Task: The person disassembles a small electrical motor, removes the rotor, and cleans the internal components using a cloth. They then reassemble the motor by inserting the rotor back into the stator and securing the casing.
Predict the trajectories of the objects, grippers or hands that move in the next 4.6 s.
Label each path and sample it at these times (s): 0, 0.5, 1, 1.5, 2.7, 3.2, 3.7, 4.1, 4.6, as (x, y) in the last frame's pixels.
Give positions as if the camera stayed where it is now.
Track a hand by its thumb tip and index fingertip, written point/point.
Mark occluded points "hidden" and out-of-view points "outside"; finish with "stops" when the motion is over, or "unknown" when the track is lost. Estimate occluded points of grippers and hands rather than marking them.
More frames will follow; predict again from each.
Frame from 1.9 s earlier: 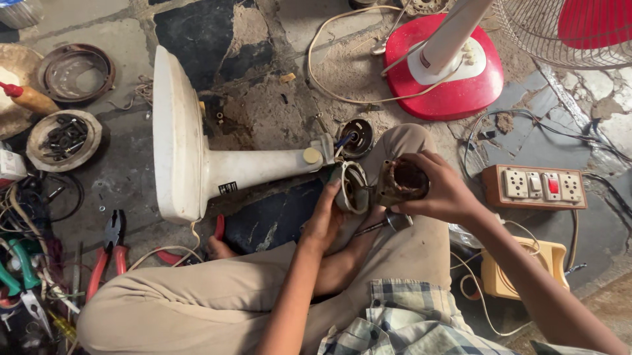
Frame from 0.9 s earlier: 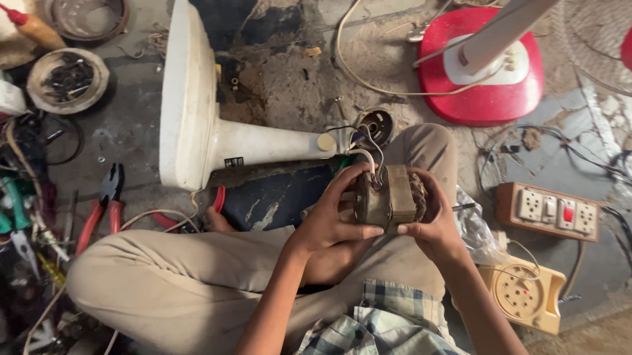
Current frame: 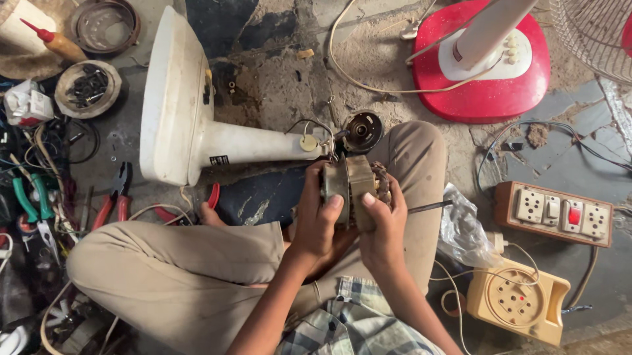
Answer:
motor stator with copper windings: (365, 187) (359, 191) (359, 198) (362, 205) (332, 209) (347, 205) (343, 198) (343, 194) (340, 193)
grey metal motor end cover: (336, 187) (329, 190) (323, 200) (324, 203) (319, 192) (317, 202) (314, 197) stops
left hand: (339, 197)/(333, 163) (333, 198)/(329, 167) (326, 219)/(318, 168) (314, 190)/(322, 167) (308, 173)/(313, 176) (302, 183)/(331, 174) (298, 177)/(316, 168) (306, 177)/(321, 169) (304, 178)/(320, 173)
right hand: (370, 198)/(373, 170) (365, 197)/(365, 169) (350, 224)/(358, 172) (364, 220)/(363, 171) (315, 228)/(353, 181) (327, 226)/(358, 178) (338, 202)/(348, 170) (336, 201)/(350, 170) (330, 203)/(347, 170)

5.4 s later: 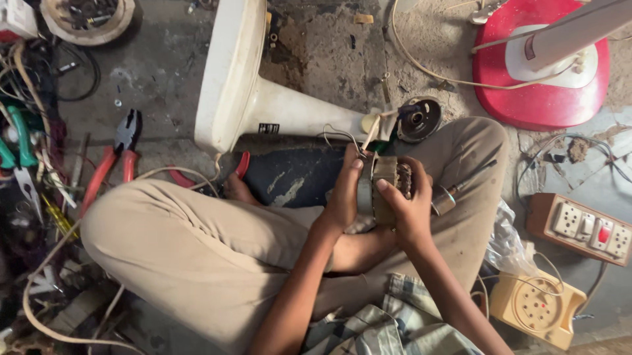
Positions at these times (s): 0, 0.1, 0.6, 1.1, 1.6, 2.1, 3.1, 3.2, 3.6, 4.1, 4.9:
motor stator with copper windings: (391, 184) (393, 186) (398, 190) (401, 193) (404, 200) (404, 200) (384, 174) (387, 177) (394, 171) (359, 195) (346, 179)
grey metal motor end cover: (365, 189) (368, 191) (373, 202) (377, 199) (383, 199) (382, 198) (375, 199) (373, 202) (390, 200) (377, 219) (365, 195)
left hand: (359, 163)/(374, 153) (362, 161)/(375, 153) (364, 168)/(373, 147) (365, 166)/(366, 151) (370, 166)/(368, 148) (367, 168)/(366, 154) (352, 172)/(390, 161) (355, 172)/(392, 163) (357, 178)/(388, 190) (357, 208)/(363, 167) (341, 181)/(342, 159)
right hand: (382, 183)/(398, 161) (385, 182)/(394, 162) (394, 185)/(395, 163) (398, 190)/(395, 164) (412, 180)/(394, 174) (410, 183)/(395, 170) (393, 225)/(416, 159) (391, 226)/(420, 165) (395, 218)/(431, 166) (393, 222)/(417, 164) (349, 220)/(377, 158)

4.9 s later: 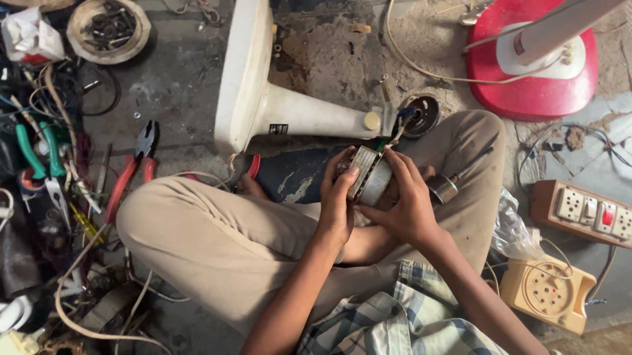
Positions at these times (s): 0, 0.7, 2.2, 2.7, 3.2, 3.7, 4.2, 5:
motor stator with copper windings: (357, 170) (336, 169) (374, 172) (383, 177) (500, 125) (473, 14) (436, 18) (434, 21)
grey metal motor end cover: (376, 182) (381, 177) (395, 186) (398, 196) (425, 100) (446, 26) (414, 30) (421, 39)
white table fan base and stand: (264, 97) (264, 97) (264, 97) (264, 97) (264, 97) (264, 97) (264, 97) (274, 49)
left hand: (353, 171)/(352, 151) (315, 162)/(330, 150) (374, 181)/(358, 147) (380, 187)/(355, 150) (483, 164)/(460, 107) (445, 58)/(432, 18) (410, 57)/(402, 13) (352, 127)/(355, 93)
right hand: (362, 207)/(386, 146) (374, 207)/(400, 148) (373, 208)/(393, 160) (367, 213)/(391, 158) (439, 150)/(452, 116) (462, 29)/(456, 14) (423, 50)/(423, 31) (413, 100)/(409, 93)

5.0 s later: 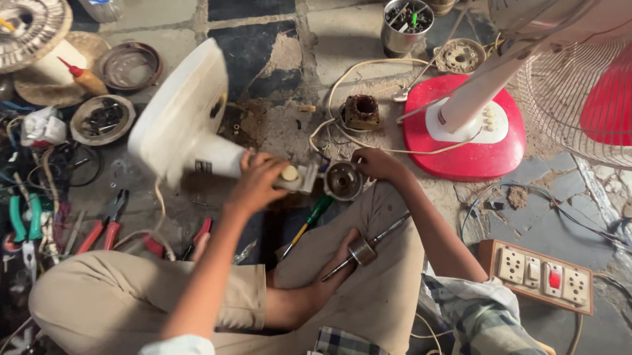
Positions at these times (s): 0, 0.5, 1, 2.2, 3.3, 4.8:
round motor casing with bearing: (343, 180) (296, 191) (303, 199) (305, 194) stops
rotor with steel shaft: (361, 251) (361, 251) (361, 251) hidden (318, 187) (307, 190)
white table fan base and stand: (197, 133) (146, 101) stops
left hand: (287, 194)/(288, 165) (258, 196)/(265, 196) (288, 187)/(308, 177) (291, 181)/(314, 172) (295, 178)/(324, 173) (293, 180)/(322, 174)
right hand: (354, 167)/(352, 161) (311, 176)/(317, 181) (328, 216)/(324, 190) (315, 200)/(309, 184) (335, 175)/(339, 170) (322, 176)/(326, 164)

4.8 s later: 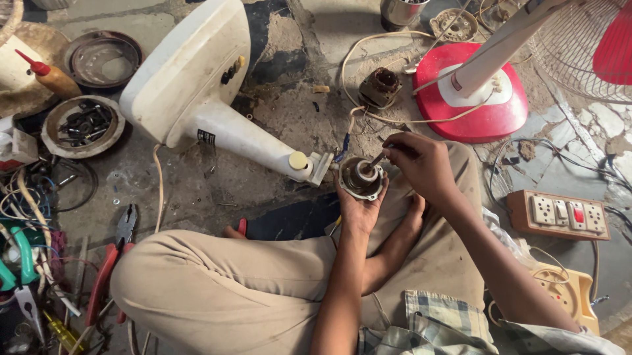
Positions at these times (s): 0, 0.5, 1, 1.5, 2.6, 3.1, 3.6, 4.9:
left hand: (335, 171)/(361, 161) (332, 173)/(361, 164) (330, 174)/(357, 164) (334, 178)/(360, 165) (332, 177)/(360, 165) (332, 179)/(359, 166) (328, 183)/(357, 170) (326, 177)/(354, 166)
right hand: (388, 152)/(390, 140) (394, 158)/(389, 146) (368, 179)/(374, 143) (364, 192)/(371, 161) (363, 190)/(370, 162) (363, 195)/(381, 161) (370, 217)/(382, 178) (385, 164)/(389, 149)

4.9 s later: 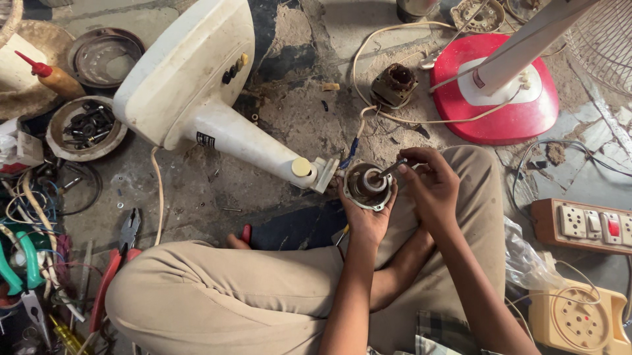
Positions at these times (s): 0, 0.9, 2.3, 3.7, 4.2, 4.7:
rotor with steel shaft: (374, 180) (508, 163) (434, 284) (384, 171) (394, 158) (391, 160)
right hand: (401, 168)/(405, 153) (610, 107)/(584, 117) (433, 302)/(421, 246) (385, 184)/(366, 145) (407, 157)/(406, 138) (398, 172)/(406, 147)

